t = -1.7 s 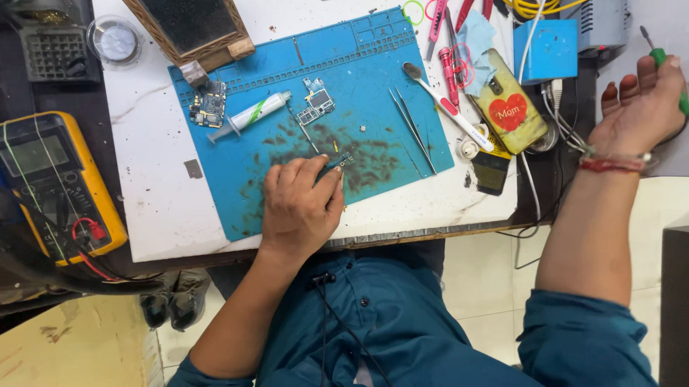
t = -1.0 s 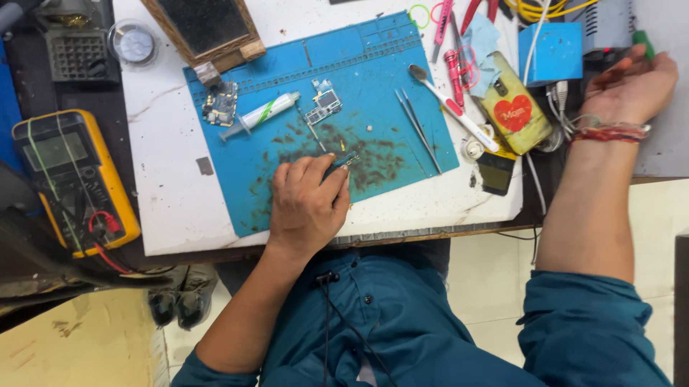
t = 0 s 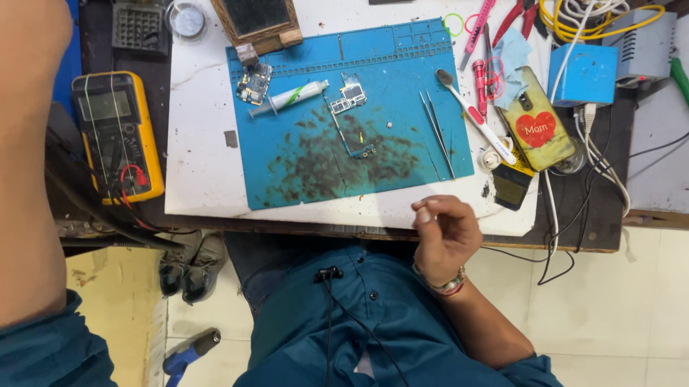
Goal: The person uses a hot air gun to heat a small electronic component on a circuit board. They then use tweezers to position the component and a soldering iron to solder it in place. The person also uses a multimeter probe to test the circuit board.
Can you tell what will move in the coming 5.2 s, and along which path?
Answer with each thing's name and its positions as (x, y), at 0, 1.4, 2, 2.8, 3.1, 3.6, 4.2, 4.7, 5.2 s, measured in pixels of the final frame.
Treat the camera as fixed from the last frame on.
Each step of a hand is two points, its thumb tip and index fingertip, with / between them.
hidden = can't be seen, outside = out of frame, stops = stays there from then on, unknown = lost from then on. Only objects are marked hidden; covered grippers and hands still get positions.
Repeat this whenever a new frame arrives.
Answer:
corded soldering iron: hidden (422, 203) (412, 201) (412, 200) (412, 200) (413, 201) stops
left hand: (58, 60)/(47, 66) (364, 174)/(365, 157) stops
right hand: (426, 212)/(433, 205) (402, 186)/(408, 178) (394, 186)/(401, 180) stops

